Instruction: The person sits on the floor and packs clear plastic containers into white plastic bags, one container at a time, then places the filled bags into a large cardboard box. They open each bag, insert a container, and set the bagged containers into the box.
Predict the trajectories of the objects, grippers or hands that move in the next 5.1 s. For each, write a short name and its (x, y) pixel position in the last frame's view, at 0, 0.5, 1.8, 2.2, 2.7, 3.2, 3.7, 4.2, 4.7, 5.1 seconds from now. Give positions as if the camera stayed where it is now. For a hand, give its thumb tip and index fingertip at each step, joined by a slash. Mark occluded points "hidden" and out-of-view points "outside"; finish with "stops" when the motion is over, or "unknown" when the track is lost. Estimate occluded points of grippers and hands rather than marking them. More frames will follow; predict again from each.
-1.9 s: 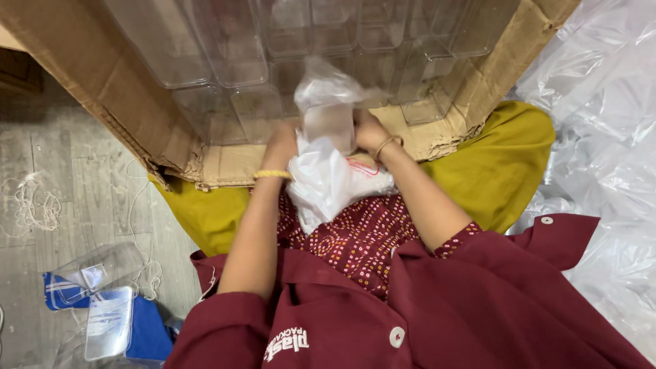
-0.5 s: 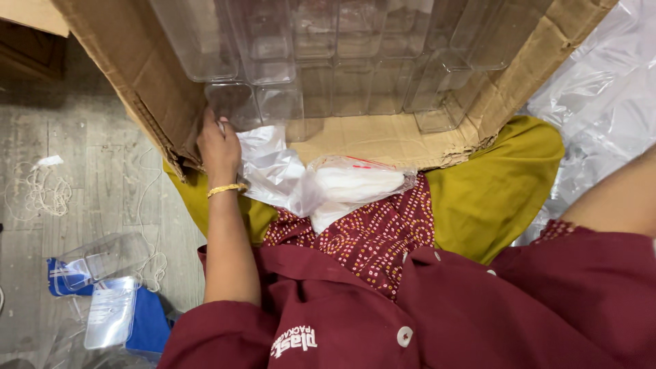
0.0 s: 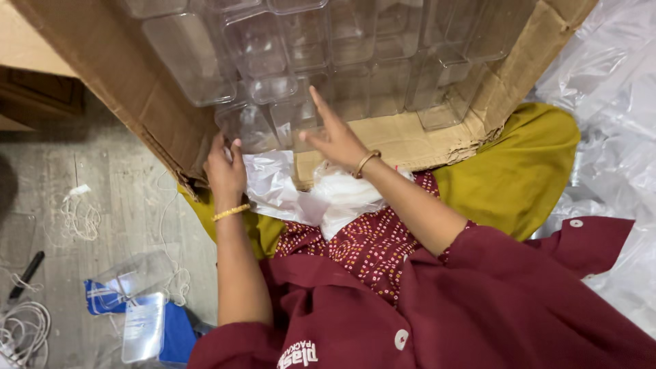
bunch of white plastic bags: (277, 188) (291, 191) (299, 197) (282, 208) (277, 186) (281, 125) (295, 192) (272, 216) (280, 221) (300, 218)
left hand: (238, 140)/(226, 128) (257, 141)/(241, 131) (263, 135)/(223, 125) (260, 149)/(243, 131) (221, 110)/(209, 88) (230, 26)/(229, 5) (263, 103)/(247, 75) (237, 132)/(238, 117) (249, 139)/(269, 139) (282, 151)/(287, 147)
right hand: (310, 132)/(317, 85) (324, 131)/(331, 81) (422, 83)/(480, 39) (381, 121)/(408, 79) (432, 31)/outside outside (344, 78)/(374, 17) (339, 125)/(354, 79) (341, 133)/(334, 117) (328, 156)/(335, 129)

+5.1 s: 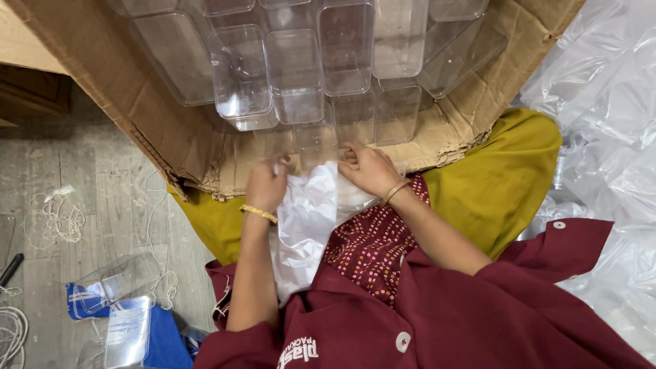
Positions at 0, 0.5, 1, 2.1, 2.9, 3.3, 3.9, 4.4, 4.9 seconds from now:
bunch of white plastic bags: (305, 225) (364, 231) (354, 216) (344, 244) (357, 233) (347, 248) (348, 245) (355, 241) (359, 244)
clear plastic container: (316, 146) (391, 121) (370, 135) (370, 135) (386, 134) (380, 173) (474, 128) hidden hidden
white plastic bag: hidden hidden hidden (360, 215) (378, 195) (382, 149) (467, 105) hidden hidden
left hand: (289, 159)/(293, 155) (347, 168)/(357, 142) (335, 132)/(354, 136) (336, 167)/(330, 173) (360, 143)/(364, 144) (360, 184)/(358, 173) (372, 172)/(379, 166) (342, 155)/(366, 161) (353, 171)/(354, 171)
right hand: (335, 164)/(342, 138) (396, 161)/(419, 108) (394, 150)/(397, 128) (421, 162)/(413, 174) (411, 139)/(407, 139) (393, 168)/(390, 154) (498, 167)/(550, 123) (531, 128)/(524, 102) (377, 178)/(377, 172)

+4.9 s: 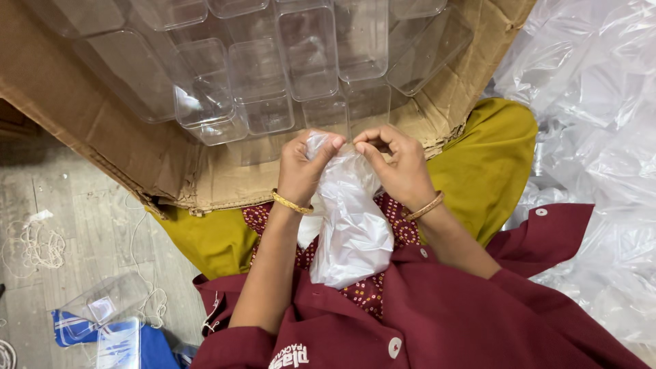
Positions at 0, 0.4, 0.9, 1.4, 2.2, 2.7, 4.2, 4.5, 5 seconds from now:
bunch of white plastic bags: (351, 217) (357, 217) (349, 216) (336, 196) (362, 213) (363, 213) (361, 203) stops
clear plastic container: (260, 87) (260, 87) (260, 87) (260, 87) (401, 121) (395, 137) hidden hidden hidden
white plastic bag: hidden hidden (345, 197) (330, 166) (393, 176) (397, 147) hidden hidden hidden
left hand: (338, 141)/(339, 141) (333, 146)/(340, 144) (292, 151)/(295, 165) (282, 138)/(276, 121) (368, 128)/(364, 104) (357, 123)/(358, 120) (349, 124)/(369, 128) (359, 121)/(369, 117) (323, 124)/(355, 124)
right hand: (363, 146)/(363, 140) (364, 140)/(363, 134) (381, 147)/(376, 165) (330, 99)/(319, 62) (424, 117)/(417, 90) (405, 121)/(405, 109) (537, 74)/(526, 65) (393, 153)/(385, 116) (384, 154)/(383, 138)

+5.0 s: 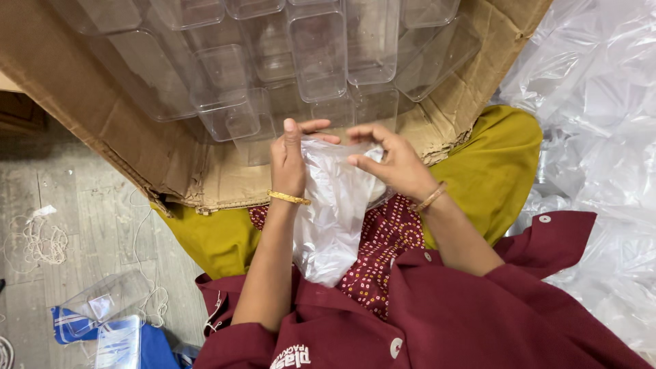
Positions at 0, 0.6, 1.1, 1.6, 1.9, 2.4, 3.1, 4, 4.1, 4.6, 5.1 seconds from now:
bunch of white plastic bags: (331, 210) (331, 213) (330, 215) (298, 223) (278, 215) (346, 224) (352, 227) (366, 223) (364, 227) (343, 226) (369, 209)
clear plastic container: (224, 92) (224, 92) (224, 92) (224, 92) (234, 85) (370, 100) (408, 138) (380, 152) (383, 157) (419, 212) hidden
white plastic bag: hidden hidden hidden (300, 202) (274, 183) (373, 169) (397, 195) (373, 143) (368, 154) (405, 209) hidden
left hand: (289, 122)/(327, 124) (329, 143)/(322, 142) (318, 137)/(325, 134) (265, 157)/(259, 167) (223, 136)/(214, 125) (341, 110)/(331, 75) (370, 132)/(376, 112) (368, 158)/(369, 146) (366, 157)/(371, 142) (370, 128)/(370, 136) (377, 121)/(386, 112)
right hand: (356, 156)/(356, 139) (359, 140)/(357, 136) (353, 135)/(354, 131) (349, 129)/(345, 139) (276, 106)/(277, 98) (413, 98)/(406, 75) (436, 133)/(431, 114) (416, 138)/(413, 129) (427, 126)/(422, 113) (418, 150)/(391, 153) (651, 33)/(640, 34)

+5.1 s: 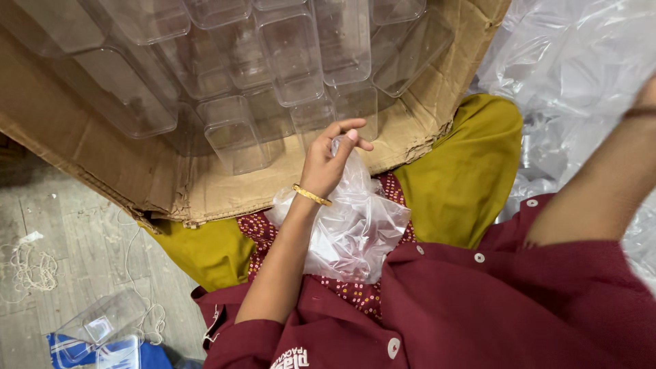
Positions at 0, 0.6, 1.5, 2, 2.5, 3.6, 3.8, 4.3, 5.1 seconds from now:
bunch of white plastic bags: (354, 220) (349, 219) (346, 218) (346, 216) (331, 219) (348, 250) (352, 236) (334, 246) (317, 253)
clear plastic container: (313, 118) (313, 118) (313, 118) (313, 118) (313, 118) (349, 140) (366, 148) (375, 173) (311, 199)
white plastic bag: hidden hidden hidden hidden (341, 182) (357, 202) (365, 198) (365, 181) (300, 198)
left hand: (355, 133)/(364, 123) (319, 123)/(353, 122) (333, 140)/(331, 137) (326, 138)/(334, 138) (303, 132)/(295, 142) (321, 149)/(320, 157) (338, 146)/(332, 130) (336, 155)/(337, 151) (352, 172)/(360, 166)
right hand: (616, 30)/(607, 30) (365, 153)/(363, 134) (357, 144)/(351, 138) (353, 139)/(347, 131) (370, 110)/(366, 110) (395, 137)/(380, 124) (412, 149)/(399, 137) (391, 149)/(382, 143) (346, 223)/(344, 151)

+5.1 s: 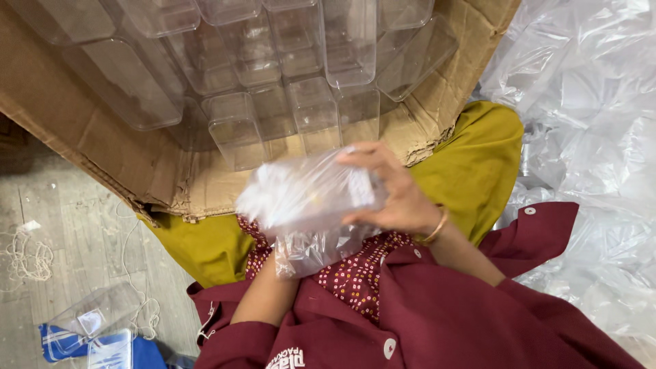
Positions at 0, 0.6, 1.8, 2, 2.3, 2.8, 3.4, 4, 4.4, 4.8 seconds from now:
bunch of white plastic bags: (318, 249) (344, 220) (338, 230) (327, 225) (328, 225) (322, 199) (337, 237) (331, 246) (338, 244) (348, 233)
clear plastic container: (315, 115) (315, 115) (315, 115) (315, 115) (315, 115) (313, 108) (384, 157) (390, 174) (344, 190) (469, 70)
white plastic bag: hidden hidden (340, 220) (332, 209) (333, 204) (322, 168) (376, 199) (399, 186) (335, 192) (465, 64)
left hand: (355, 171)/(362, 166) (336, 133)/(353, 132) (329, 147)/(338, 145) (320, 141)/(330, 151) (290, 139)/(295, 151) (287, 113)/(279, 100) (356, 143)/(360, 130) (351, 166)/(352, 159) (352, 181)/(352, 164) (374, 157)/(382, 155)

